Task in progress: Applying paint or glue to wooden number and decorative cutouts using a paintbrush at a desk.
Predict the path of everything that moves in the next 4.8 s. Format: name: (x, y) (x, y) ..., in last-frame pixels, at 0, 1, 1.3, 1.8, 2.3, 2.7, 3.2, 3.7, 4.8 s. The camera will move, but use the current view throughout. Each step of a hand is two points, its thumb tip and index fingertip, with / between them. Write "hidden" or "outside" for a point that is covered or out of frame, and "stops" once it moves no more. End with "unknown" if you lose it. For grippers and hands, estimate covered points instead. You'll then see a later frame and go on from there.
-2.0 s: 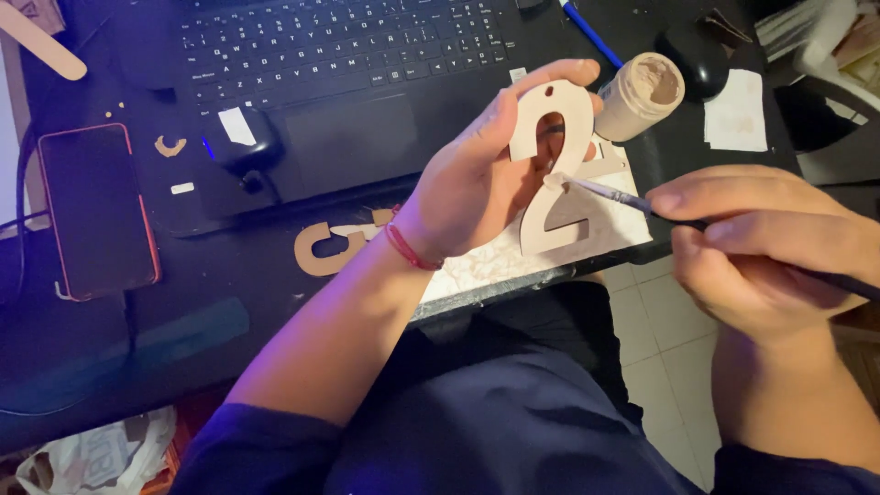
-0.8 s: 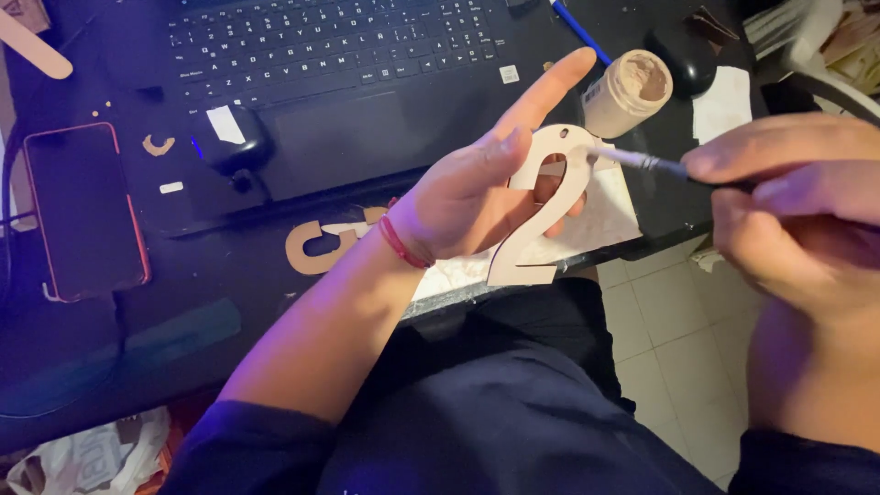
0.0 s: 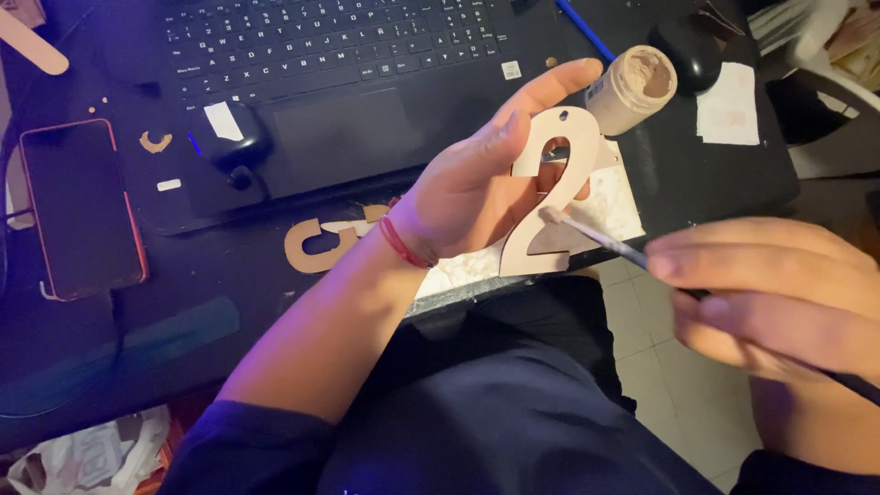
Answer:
beige wooden number 2 with straight base: (560, 195) (542, 179) (593, 271) (565, 354) (585, 261) (574, 282) (554, 293) (545, 343) (556, 376)
black-handled paintbrush: (701, 294) (788, 228) (751, 285) (688, 248) (720, 227) (693, 217) (668, 218) (814, 308) (769, 394)
left hand: (523, 122)/(593, 75) (513, 112)/(549, 85) (630, 229)/(635, 142) (655, 343)/(645, 226) (527, 425)/(478, 279) (528, 371)/(481, 300) (514, 406)/(472, 310) (506, 410)/(465, 308) (511, 429)/(471, 356)
right hand: (665, 305)/(714, 314) (755, 276)/(744, 263) (787, 282)/(768, 265) (634, 300)/(648, 296) (682, 230)/(683, 224) (657, 227)/(659, 230) (634, 235)/(633, 238) (834, 352)/(803, 297) (721, 389)/(785, 391)

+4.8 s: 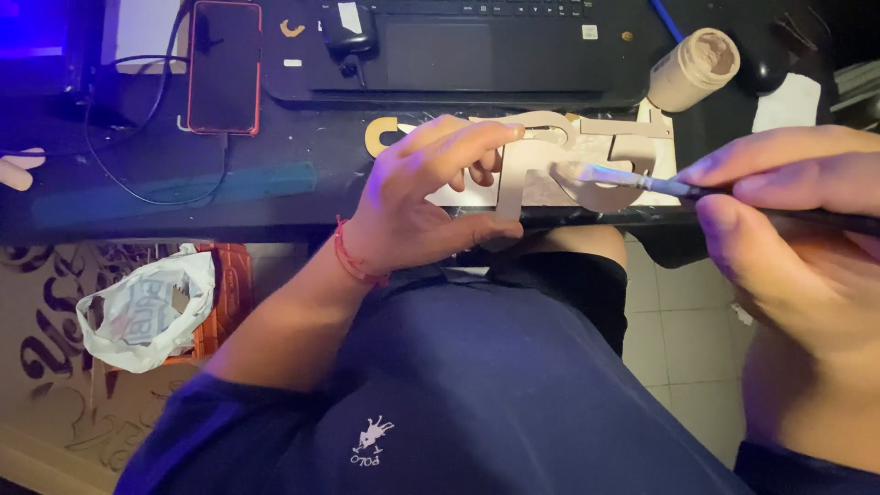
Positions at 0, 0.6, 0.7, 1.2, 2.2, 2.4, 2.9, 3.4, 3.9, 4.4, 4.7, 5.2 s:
beige wooden number 2 with straight base: (571, 176) (560, 165) (552, 162) (503, 172) (497, 164) (499, 167) (497, 157) stops
black-handled paintbrush: (736, 199) (738, 218) (735, 228) (672, 226) (608, 194) (611, 195) (609, 196) (636, 180) (626, 180) (563, 235) (586, 269) (605, 249)
left hand: (524, 232)/(511, 138) (509, 219)/(489, 124) (505, 214)/(486, 121) (483, 213)/(467, 151) (487, 203)/(460, 152) (486, 201)/(460, 153) (484, 189)/(461, 150) (479, 186)/(459, 155) stops
right hand: (700, 200)/(748, 193) (692, 212)/(743, 206) (665, 209)/(711, 210) (631, 210)/(650, 216) (578, 182)/(594, 189) (576, 185)/(593, 192) (576, 186)/(588, 196) (615, 175)/(631, 187) (594, 173)/(611, 177) (550, 228)/(556, 223) (579, 258)/(580, 247) (582, 239)/(582, 234)

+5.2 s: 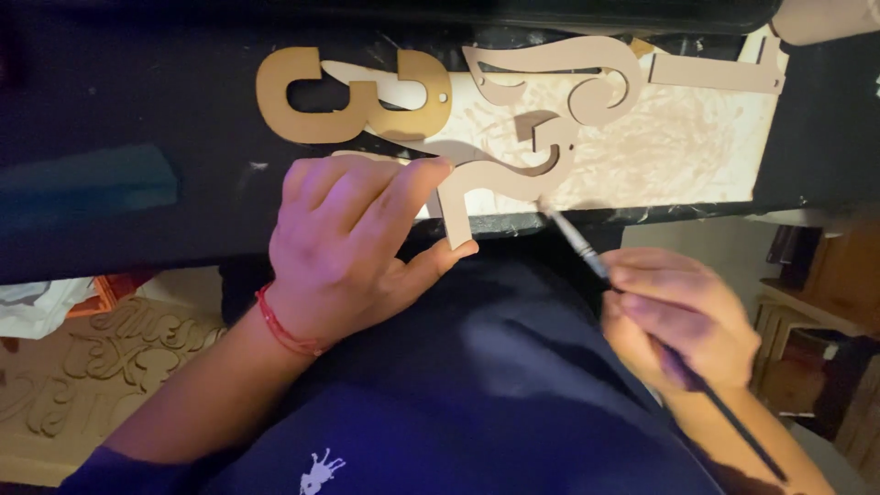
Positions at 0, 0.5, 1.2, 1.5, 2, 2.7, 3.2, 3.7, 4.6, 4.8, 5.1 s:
black-handled paintbrush: (660, 341) (658, 348) (723, 261) (686, 279) (726, 177) (751, 163) (749, 128) (747, 165) (705, 202) (744, 147) (731, 144)
right hand: (625, 310)/(625, 300) (604, 304)/(625, 302) (663, 221)/(695, 231) (625, 237)/(654, 241) (688, 163)/(711, 167) (729, 140)/(749, 148) (691, 109)/(722, 114) (697, 144)/(718, 148) (624, 170)/(652, 171) (718, 140)/(752, 130) (676, 126)/(702, 129)

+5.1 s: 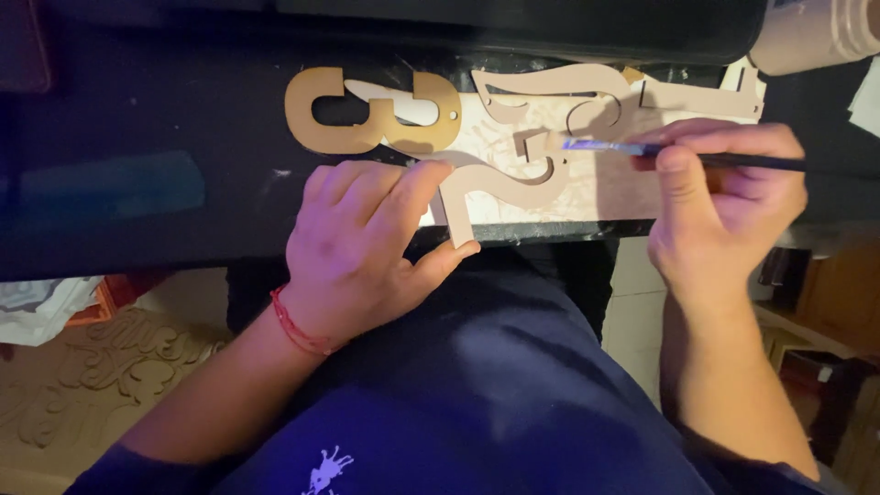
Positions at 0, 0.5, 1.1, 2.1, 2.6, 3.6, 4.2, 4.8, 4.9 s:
beige wooden number 2 with straight base: (505, 187) (505, 187) (503, 185) (507, 263) (564, 318) (519, 230) (518, 219) stops
black-handled paintbrush: (715, 158) (725, 163) (724, 144) (849, 320) outside (727, 211) (712, 276) (723, 198) (710, 222)
left hand: (482, 235)/(439, 171) (477, 237)/(442, 173) (477, 239)/(444, 172) (427, 324)/(384, 228) (482, 366)/(446, 292) (484, 278)/(450, 186) stops
right hand: (666, 142)/(689, 146) (640, 141)/(671, 144) (656, 128)/(688, 132) (872, 307)/(850, 293) outside (652, 193)/(669, 193) (650, 261)/(667, 259) (698, 186)/(710, 184) (672, 208)/(685, 203)

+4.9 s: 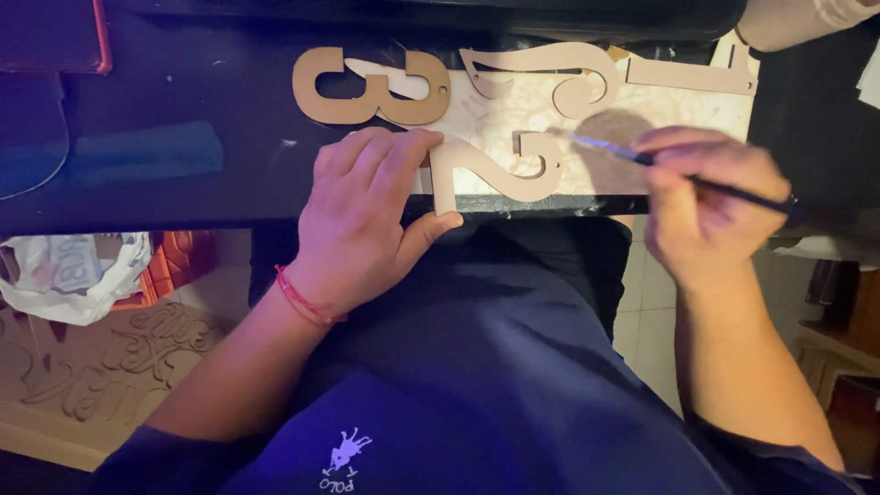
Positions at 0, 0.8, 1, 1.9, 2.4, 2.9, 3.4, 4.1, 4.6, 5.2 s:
beige wooden number 2 with straight base: (495, 175) (489, 176) (486, 174) (487, 240) (545, 281) (566, 303) (584, 308) (510, 314) (527, 364) (511, 359)
black-handled paintbrush: (687, 176) (707, 154) (702, 130) outside outside outside outside (778, 297) (790, 353) (865, 365)
left hand: (464, 218)/(434, 144) (461, 221)/(428, 149) (462, 221)/(430, 147) (421, 293)/(387, 195) (463, 337)/(407, 225) (467, 375)/(408, 242) (481, 370)/(425, 241) (438, 362)/(420, 256) (434, 408)/(420, 301) (421, 404)/(402, 300)
right hand: (649, 164)/(665, 160) (659, 126)/(673, 135) (628, 113)/(641, 123) unknown

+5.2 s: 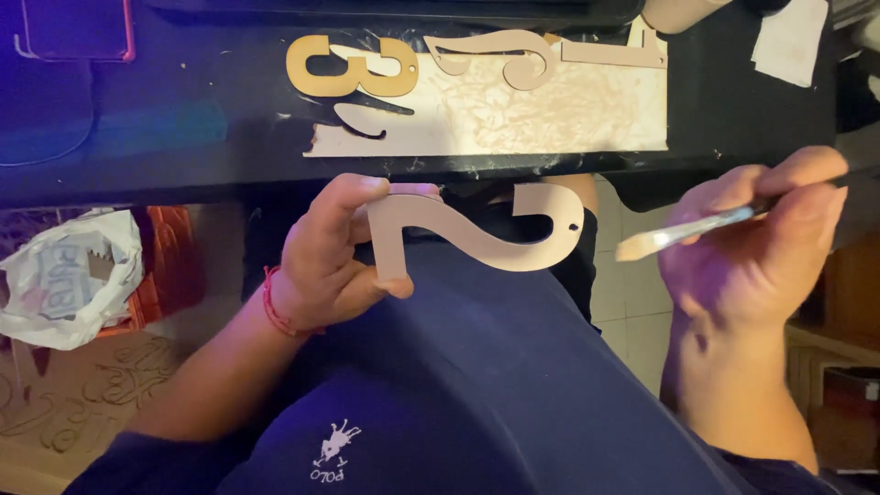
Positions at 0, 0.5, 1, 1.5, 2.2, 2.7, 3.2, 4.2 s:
beige wooden number 2 with straight base: (476, 242) (472, 243) (476, 240) (480, 240) (482, 243) (476, 236) (476, 233) (511, 229)
black-handled paintbrush: (749, 210) (772, 232) (723, 277) (737, 273) (704, 308) (702, 289) (830, 236) (809, 219)
left hand: (402, 294)/(382, 191) (405, 296)/(378, 191) (411, 301)/(388, 200) (428, 299)/(396, 207) (433, 304)/(408, 218) (430, 297)/(405, 212) (407, 292)/(378, 191) (429, 270)/(403, 151)
right hand: (810, 189)/(771, 210) (858, 224)/(818, 212) (744, 307)/(782, 286) (806, 323)/(806, 274) (680, 323)/(689, 289) (659, 288)/(694, 263) outside (829, 236)/(855, 211)

